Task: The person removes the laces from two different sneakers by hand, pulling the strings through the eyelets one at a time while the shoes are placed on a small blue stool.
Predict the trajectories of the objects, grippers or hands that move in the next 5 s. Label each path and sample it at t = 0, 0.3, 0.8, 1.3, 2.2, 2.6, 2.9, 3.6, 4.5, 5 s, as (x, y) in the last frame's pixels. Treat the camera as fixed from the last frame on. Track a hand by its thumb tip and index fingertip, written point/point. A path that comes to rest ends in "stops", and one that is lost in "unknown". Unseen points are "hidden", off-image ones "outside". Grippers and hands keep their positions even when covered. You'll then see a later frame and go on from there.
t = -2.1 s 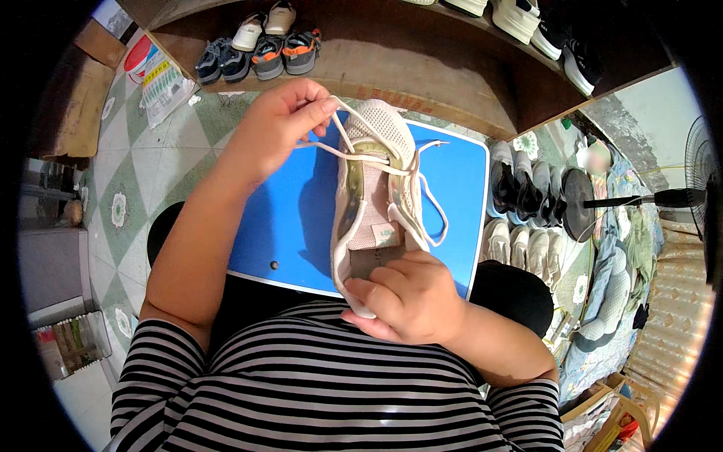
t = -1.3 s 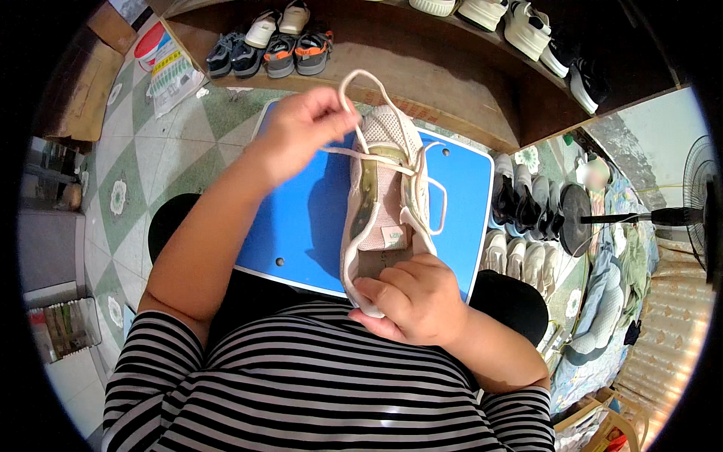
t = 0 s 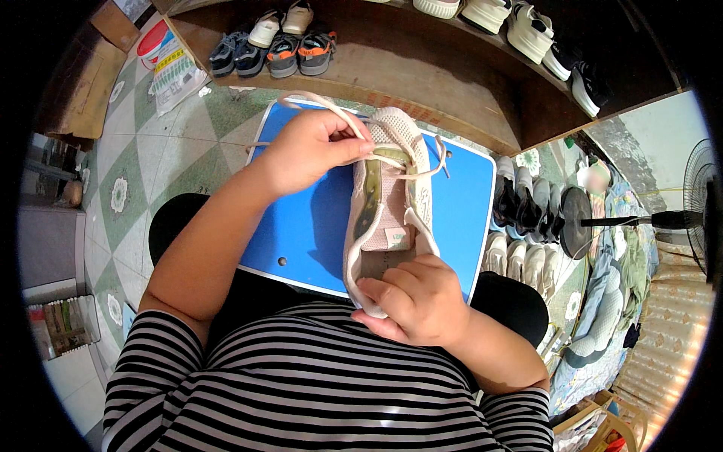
beige knit sneaker: (389, 206) (390, 206) (390, 207) (390, 206) (391, 208) (393, 208) (407, 223) (410, 234) stops
beige shoelace: (359, 138) (357, 132) (366, 139) (353, 138) (358, 124) (352, 123) (326, 112) (362, 156) (372, 174) (370, 175)
left hand: (365, 142)/(368, 138) (354, 121)/(358, 119) (366, 139)/(368, 143) (351, 156)/(374, 144) (347, 110)/(359, 118) (348, 122)/(360, 119) (305, 83)/(326, 91) (348, 151)/(380, 207) (408, 244)/(425, 237) (410, 239)/(422, 238)
right hand: (358, 316)/(373, 289) (360, 316)/(370, 288) (359, 316)/(369, 287) (359, 316)/(374, 290) (360, 317)/(373, 289) (359, 318)/(372, 291) (360, 336)/(372, 300) (483, 168)/(472, 177) (457, 196)/(456, 191) (460, 194)/(459, 187)

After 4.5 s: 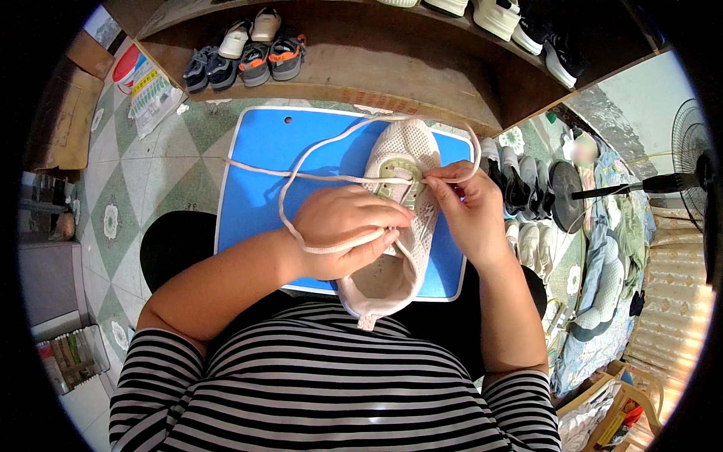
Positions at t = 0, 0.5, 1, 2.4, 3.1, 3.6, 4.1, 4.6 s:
beige shoelace: (345, 169) (343, 170) (345, 170) (339, 155) (351, 135) (386, 127) (473, 200) (489, 190)
left hand: (388, 234)/(404, 225) (388, 229)/(401, 226) (393, 227)/(397, 226) (391, 223)/(394, 225) (389, 224)/(391, 225) (382, 172)/(395, 191) (471, 215)/(462, 238) (442, 153)/(427, 200)
right hand: (433, 180)/(432, 176) (437, 178)/(435, 172) (439, 178)/(437, 167) (440, 180)/(441, 176) (507, 156)/(499, 154) (552, 155)/(534, 152) (523, 176)/(517, 166) (503, 242)/(466, 234)

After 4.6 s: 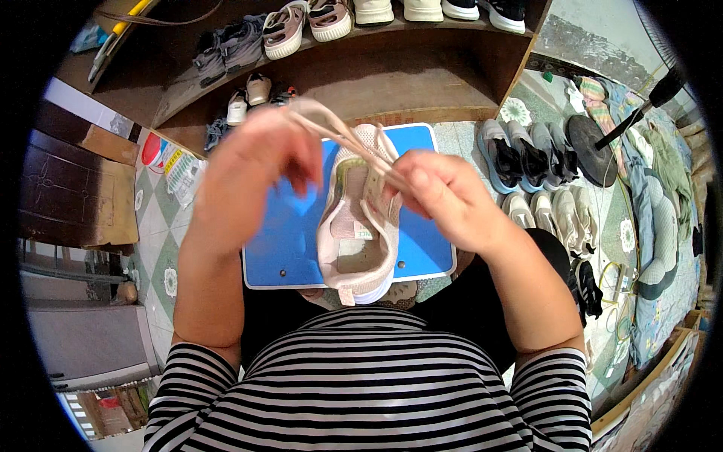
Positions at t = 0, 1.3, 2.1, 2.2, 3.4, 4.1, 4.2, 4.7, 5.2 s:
beige knit sneaker: (360, 215) (360, 213) (368, 212) (368, 211) (592, 271) (540, 313) (542, 312) hidden hidden
beige shoelace: (356, 145) (290, 183) (371, 232) (371, 230) hidden hidden hidden hidden hidden
left hand: (278, 138)/(300, 169) (256, 139)/(281, 154) (372, 243)/(365, 207) (372, 248)/(364, 209) (437, 225)/(451, 216) (456, 205)/(462, 202) (452, 201)/(459, 198) (352, 173)/(361, 161) (249, 138)/(250, 136)
right hand: (398, 181)/(387, 191) (364, 246)/(364, 224) (388, 177)/(395, 163) (390, 178)/(395, 164) (601, 296)/(606, 286) (552, 320)/(553, 319) (550, 316)/(552, 316) (550, 189)/(547, 186) (306, 154)/(302, 144)

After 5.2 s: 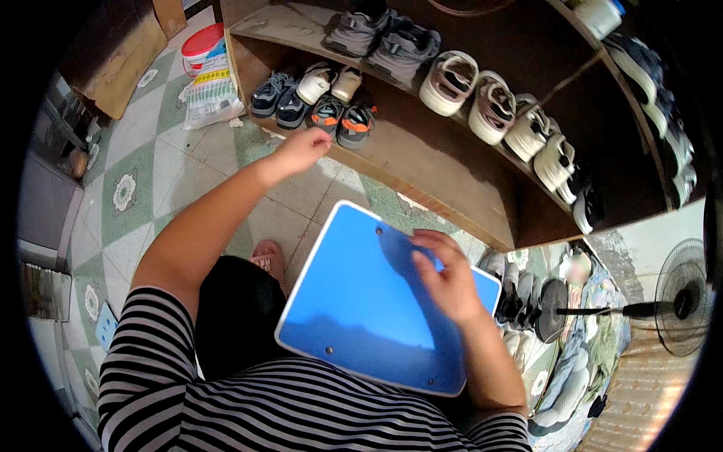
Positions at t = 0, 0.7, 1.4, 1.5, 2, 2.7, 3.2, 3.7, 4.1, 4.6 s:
grey and orange sneaker: (356, 124) (354, 133) (313, 208) (312, 192) (354, 255) (417, 357) (417, 355) (421, 363) (426, 375) (427, 376)
grey and orange sneaker: (327, 114) (326, 119) (274, 215) stops
dark grey shoelace: hidden hidden hidden hidden (349, 188) (431, 332) (454, 361) (441, 323) (449, 335) (394, 328)
left hand: (328, 147)/(328, 142) (342, 149)/(340, 142) (297, 205)/(305, 194) (300, 186)/(305, 174) (297, 324)/(302, 312) (423, 325)/(415, 326) (409, 351)/(414, 343) (407, 365)/(400, 357) (408, 349)/(412, 341) (297, 197)/(304, 160)
right hand: (416, 257)/(415, 241) (380, 217)/(393, 191) (384, 207)/(396, 193) (383, 208)/(396, 194) (446, 237)/(448, 229) (429, 368)/(447, 348) (539, 375)/(544, 345) (581, 341)/(585, 341) (573, 341)/(578, 335) (424, 375)/(435, 365)

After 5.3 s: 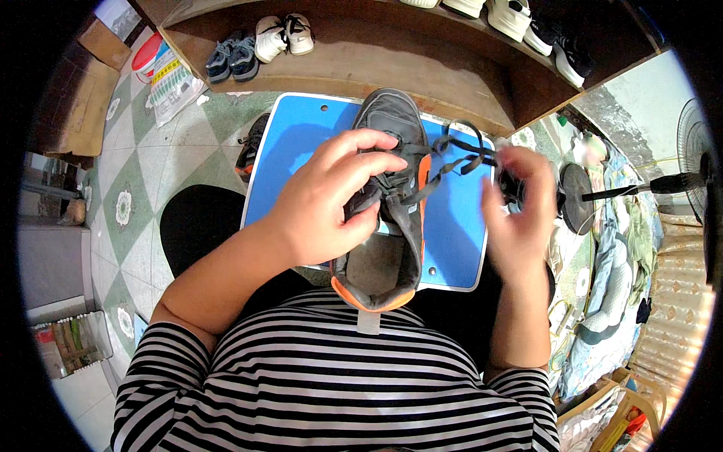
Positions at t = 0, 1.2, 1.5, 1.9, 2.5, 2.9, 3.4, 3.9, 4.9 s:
grey and orange sneaker: (382, 203) (394, 192) (394, 191) (394, 194) (393, 192) (391, 192) (394, 194) (392, 191) (379, 186)
dark grey shoelace: (435, 162) (409, 155) (419, 157) (412, 158) (408, 156) (397, 155) (414, 163) (397, 161) (380, 152)
left hand: (365, 204)/(395, 169) (381, 163)/(383, 142) (395, 192)/(397, 180) (392, 176)/(399, 158) (379, 151)/(387, 136) (362, 146)/(364, 134) (389, 190)/(396, 178) (358, 142)/(373, 111) (366, 191)/(351, 180)
right hand: (486, 182)/(504, 152) (418, 202)/(434, 195) (415, 202)/(431, 195) (419, 201)/(432, 195) (415, 203)/(431, 196) (415, 206)/(431, 201) (417, 206)/(427, 201) (420, 205)/(432, 185) (392, 196)/(399, 162)

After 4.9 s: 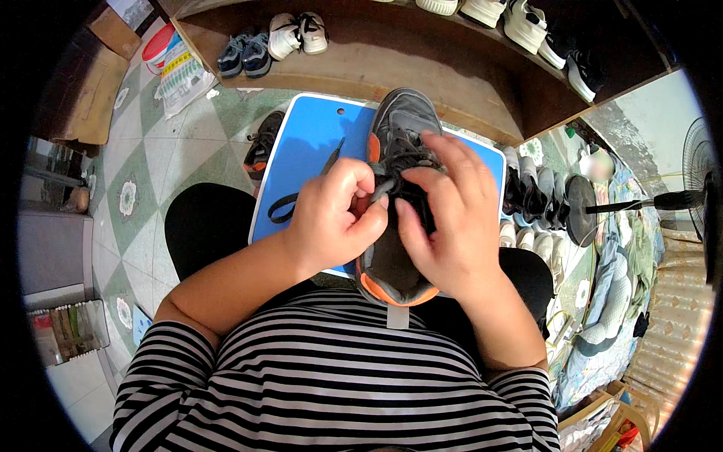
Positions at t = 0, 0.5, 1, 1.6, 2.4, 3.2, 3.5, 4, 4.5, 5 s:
grey and orange sneaker: (399, 198) (403, 199) (403, 200) (404, 199) (406, 199) (406, 203) (416, 203) (411, 199) stops
dark grey shoelace: (398, 162) (400, 161) (400, 157) (395, 160) (419, 178) (404, 178) (430, 177) (432, 167) stops
left hand: (381, 199)/(367, 188) (381, 201)/(368, 188) (382, 201)/(367, 188) (384, 204)/(368, 193) (381, 201)/(369, 192) (371, 198)/(367, 186) (397, 197)/(416, 182) (414, 194)/(416, 187) (416, 194)/(421, 184) (415, 202)/(423, 181)
right hand: (408, 206)/(418, 173) (420, 200)/(431, 183) (416, 204)/(421, 187) (420, 203)/(427, 189) (524, 173)/(510, 174) (425, 224)/(429, 210) (475, 189)/(493, 179) (443, 212)/(453, 211) stops

